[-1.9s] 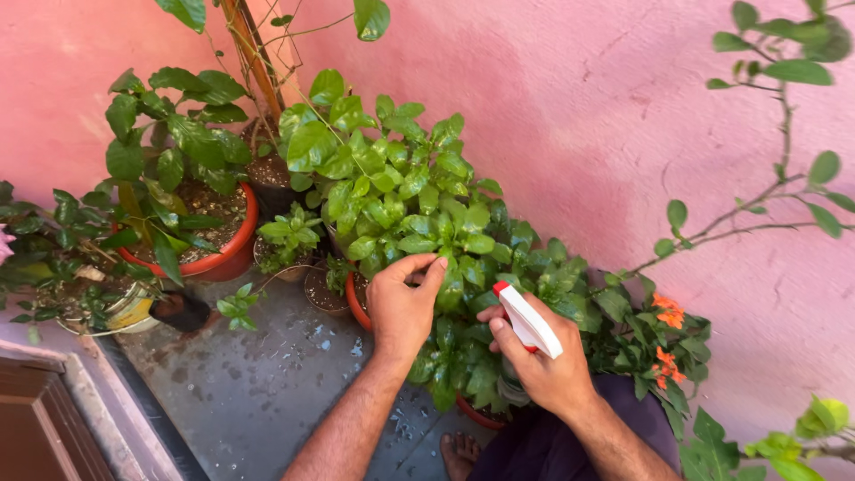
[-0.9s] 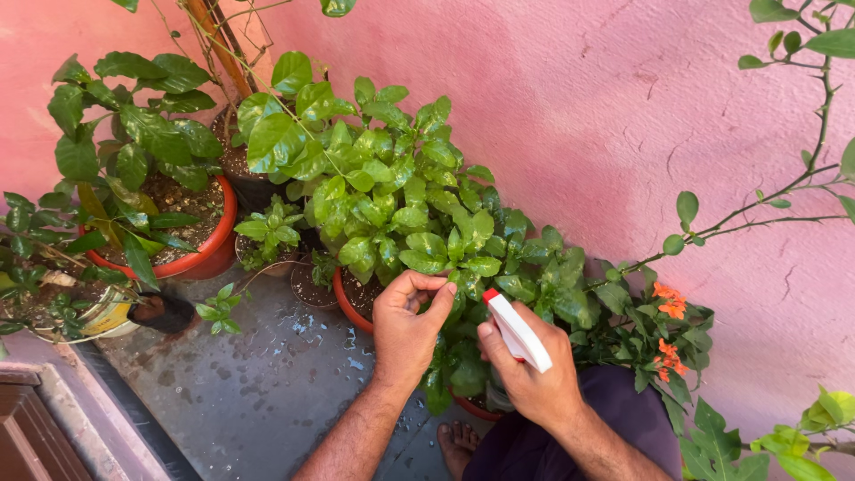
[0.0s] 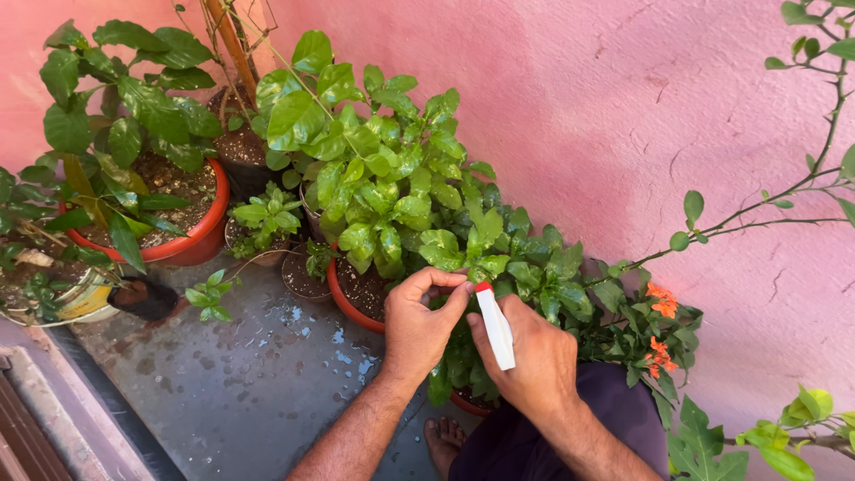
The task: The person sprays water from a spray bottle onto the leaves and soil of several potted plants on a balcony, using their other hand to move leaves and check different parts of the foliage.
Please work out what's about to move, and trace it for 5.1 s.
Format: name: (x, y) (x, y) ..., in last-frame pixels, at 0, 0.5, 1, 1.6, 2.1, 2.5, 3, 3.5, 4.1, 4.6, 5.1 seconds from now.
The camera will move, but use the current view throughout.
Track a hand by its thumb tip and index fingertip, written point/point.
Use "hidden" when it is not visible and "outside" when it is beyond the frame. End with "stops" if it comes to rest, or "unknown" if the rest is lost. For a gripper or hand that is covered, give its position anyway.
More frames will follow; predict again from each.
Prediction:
spray bottle with white and red trigger head: (497, 342) (502, 337) (506, 339) (518, 344) (517, 340) (523, 335) (523, 341) (518, 380) (522, 373) (515, 377) (514, 382)
left hand: (468, 288)/(467, 281) (465, 288)/(465, 282) (467, 289)/(464, 283) (458, 285)/(454, 278) (452, 285)/(447, 280) (451, 283)/(447, 279) (444, 279)/(430, 268) (502, 337)/(502, 323) (487, 335)/(485, 343) (484, 347)/(483, 339) (487, 365)/(496, 336)
right hand: (471, 323)/(496, 319) (476, 317)/(500, 317) (482, 315)/(500, 319) (486, 323)/(492, 309) (488, 319)/(502, 289) (494, 312)/(499, 291) (520, 312)/(500, 323) (562, 343)/(498, 364) (521, 385)/(486, 353) (526, 379)/(478, 354) (541, 376)/(485, 353)

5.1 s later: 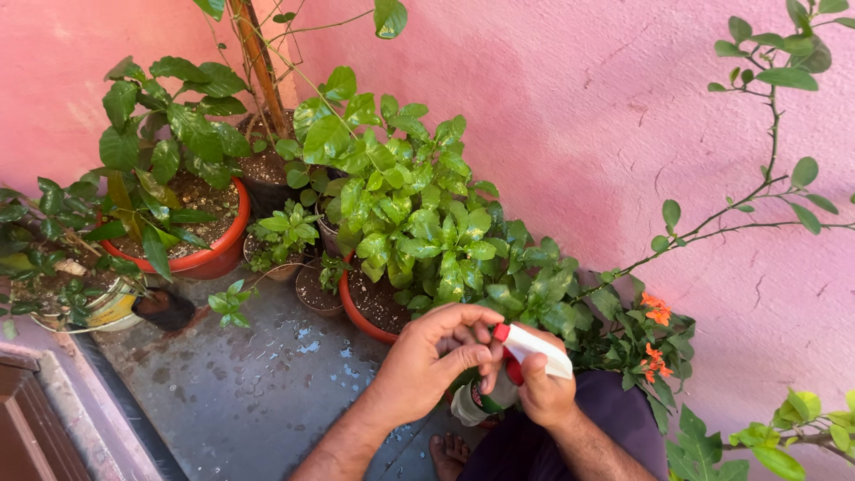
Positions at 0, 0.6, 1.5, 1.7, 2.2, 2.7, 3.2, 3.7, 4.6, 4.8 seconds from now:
spray bottle with white and red trigger head: (513, 370) (506, 373) (517, 351) (512, 353) (514, 350) (512, 349) (512, 349) (512, 348) (515, 351) (511, 357)
left hand: (489, 352)/(497, 327) (481, 338)/(487, 326) (448, 272)/(443, 265) (452, 275)/(446, 268) (455, 278)/(451, 272) (456, 281)/(452, 272) (456, 281)/(453, 275) (456, 282)/(451, 274) (451, 281)/(434, 289) (479, 310)/(481, 310)
right hand: (538, 363)/(487, 349) (475, 372)/(476, 358) (500, 322)/(489, 343) (493, 325)/(487, 339) (491, 321)/(489, 334) (486, 321)/(487, 330) (485, 323)/(488, 335) (483, 321)/(486, 324) (489, 331)/(486, 330) (495, 351)/(483, 343)

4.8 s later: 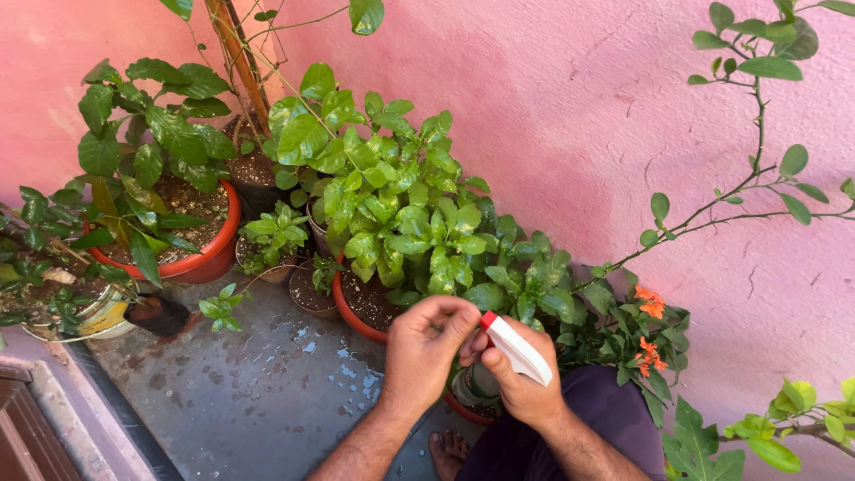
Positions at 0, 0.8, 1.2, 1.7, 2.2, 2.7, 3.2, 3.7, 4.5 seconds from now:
spray bottle with white and red trigger head: (505, 361) (502, 389) (509, 404) (507, 397) (503, 388) (510, 368) (524, 353) (542, 345) (377, 337)
left hand: (471, 314)/(474, 314) (482, 332)/(492, 326) (467, 346)/(496, 330) (482, 341)/(498, 325) (478, 349)/(487, 344) (421, 297)/(426, 286) (446, 320)/(446, 308) (494, 381)/(493, 347) (406, 315)/(402, 317)
right hand: (488, 355)/(477, 347) (543, 365)/(487, 374) (558, 344)/(505, 385) (557, 351)/(494, 381) (493, 404)/(469, 380) (502, 343)/(488, 361) (521, 315)/(507, 347) (521, 318)/(528, 286) (448, 404)/(463, 305)

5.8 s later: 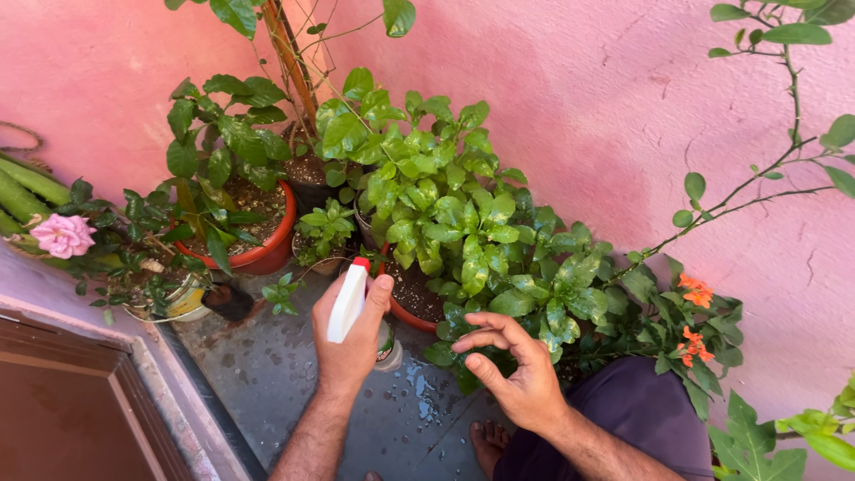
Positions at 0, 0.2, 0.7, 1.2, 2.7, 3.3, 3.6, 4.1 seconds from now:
spray bottle with white and red trigger head: (357, 314) (363, 318) (396, 334) (396, 338) (370, 459) (324, 370) (288, 383) (305, 397)
left hand: (386, 279)/(382, 296) (397, 289)/(392, 309) (438, 318)/(426, 321) (436, 320)/(434, 325) (399, 422)/(384, 431) (348, 342)/(346, 354) (314, 354)/(310, 367) (327, 367)/(327, 383)
right hand: (467, 359)/(471, 317) (466, 359)/(471, 318) (465, 358)/(469, 320) (539, 304)/(541, 286) outside outside outside outside

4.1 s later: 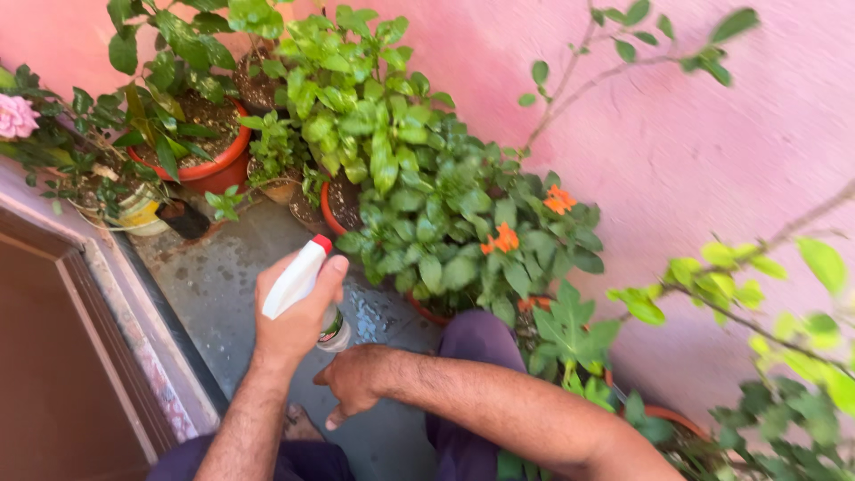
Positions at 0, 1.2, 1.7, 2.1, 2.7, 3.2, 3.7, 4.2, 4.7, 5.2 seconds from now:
spray bottle with white and red trigger head: (307, 291) (512, 322) (457, 339) (470, 385) (443, 387) (567, 422) (638, 435) (600, 435) (610, 432) (597, 440)
left hand: (340, 263)/(336, 280) (562, 308)/(538, 315) (501, 318)/(482, 335) (513, 372)/(501, 381) (489, 358)/(472, 378) (617, 427)/(582, 361) (584, 341)/(578, 315) (575, 307)/(560, 307) (545, 296)/(543, 289) (525, 293)/(523, 284)
right hand: (333, 429)/(319, 378) outside (413, 469)/(413, 437) (419, 475)/(419, 455) (562, 365)/(548, 357) (540, 450)/(569, 354) (615, 425)/(601, 417) (571, 423)/(570, 411) (596, 401)/(584, 402) (573, 418)/(567, 412)

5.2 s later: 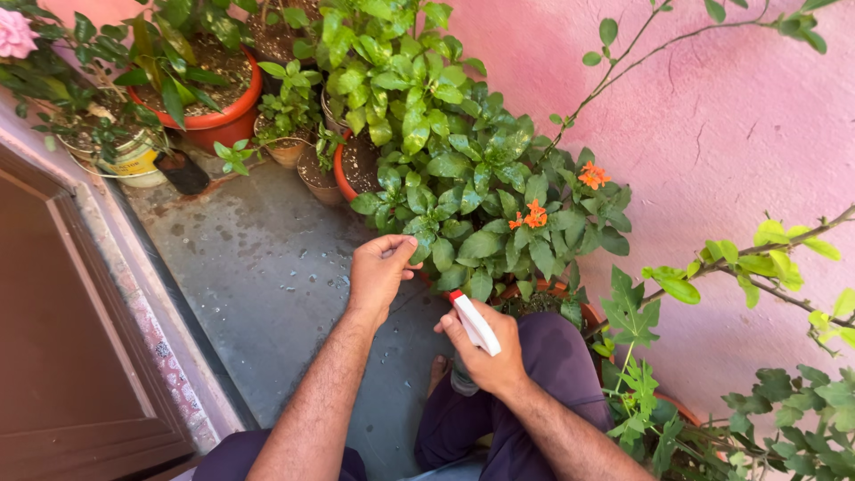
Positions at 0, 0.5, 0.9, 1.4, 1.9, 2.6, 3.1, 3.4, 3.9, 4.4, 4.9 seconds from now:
spray bottle with white and red trigger head: (472, 337) (471, 331) (472, 331) (481, 330) (483, 330) (486, 328) (485, 324) (484, 327) (478, 331) (484, 326) (512, 338)
left hand: (413, 241)/(415, 240) (405, 237)/(407, 237) (402, 236)/(404, 236) (391, 233)/(396, 233) (386, 231)/(390, 233) (386, 233)/(389, 233) (389, 233)/(393, 234) (388, 233)/(390, 234) (391, 235)/(395, 237) (389, 240)/(379, 235) (482, 363)/(494, 303)
right hand: (448, 318)/(449, 321) (446, 311)/(444, 316) (447, 311)/(448, 323) (466, 296)/(462, 317) (470, 298)/(463, 320) (468, 297)/(462, 313) (467, 296)/(471, 277) (463, 297)/(460, 315) (451, 309)/(457, 325) (456, 306)/(461, 313) (487, 333)/(503, 299)

